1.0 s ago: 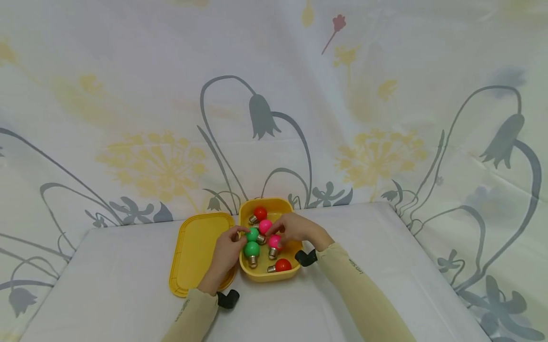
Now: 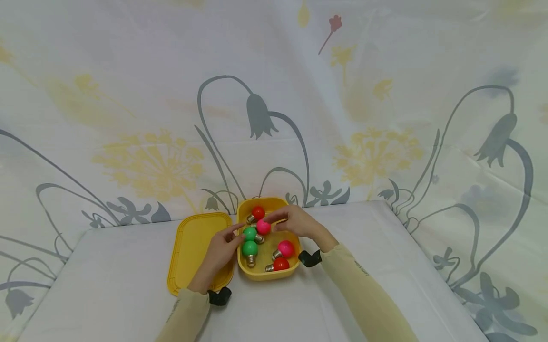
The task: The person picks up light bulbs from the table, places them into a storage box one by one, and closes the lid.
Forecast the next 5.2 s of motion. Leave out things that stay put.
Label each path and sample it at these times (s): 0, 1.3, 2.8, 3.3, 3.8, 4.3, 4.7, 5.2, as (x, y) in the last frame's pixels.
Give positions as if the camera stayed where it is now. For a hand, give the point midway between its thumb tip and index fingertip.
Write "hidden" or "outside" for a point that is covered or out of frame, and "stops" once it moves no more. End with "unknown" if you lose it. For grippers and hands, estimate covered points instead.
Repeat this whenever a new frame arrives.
yellow plastic lid: (200, 253) (200, 253) (200, 253) (200, 253) (201, 253) (198, 255) (193, 253) (187, 247)
left hand: (247, 229) (196, 243) (172, 249) (175, 251) (176, 253) (172, 256) (166, 256) (157, 249)
right hand: (272, 225) (249, 237) (211, 255) (213, 257) (213, 258) (211, 259) (210, 258) (212, 246)

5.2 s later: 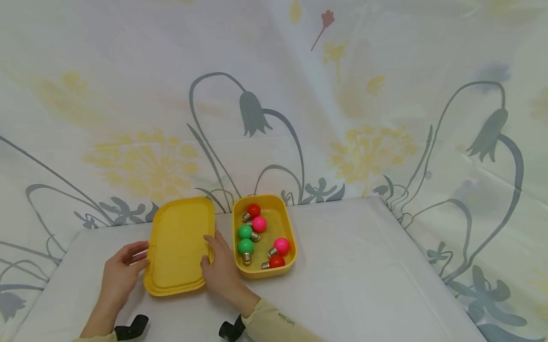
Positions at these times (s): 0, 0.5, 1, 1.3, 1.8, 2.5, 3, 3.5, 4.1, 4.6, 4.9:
yellow plastic lid: (181, 246) (179, 239) (175, 239) (171, 236) (167, 233) (164, 239) (170, 245) (175, 250) (182, 246) (194, 245) (207, 245)
left hand: (152, 249) (147, 243) (143, 238) (142, 237) (140, 235) (142, 238) (140, 240) (143, 244) (150, 245) (162, 247) (176, 249)
right hand: (208, 245) (211, 235) (212, 233) (210, 233) (210, 231) (210, 235) (216, 236) (215, 239) (218, 238) (229, 234) (240, 231)

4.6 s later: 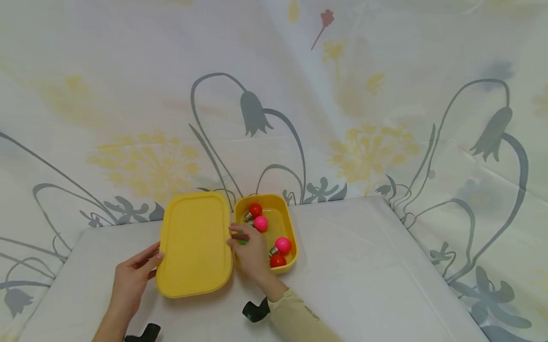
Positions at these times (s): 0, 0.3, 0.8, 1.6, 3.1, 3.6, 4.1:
yellow plastic lid: (195, 244) (208, 243) (231, 244) (249, 242) (264, 234) (263, 234) hidden
left hand: (165, 245) (178, 247) (202, 251) (225, 250) (242, 242) (242, 241) unknown
right hand: (231, 233) (241, 231) (260, 233) (276, 233) (291, 230) (290, 230) unknown

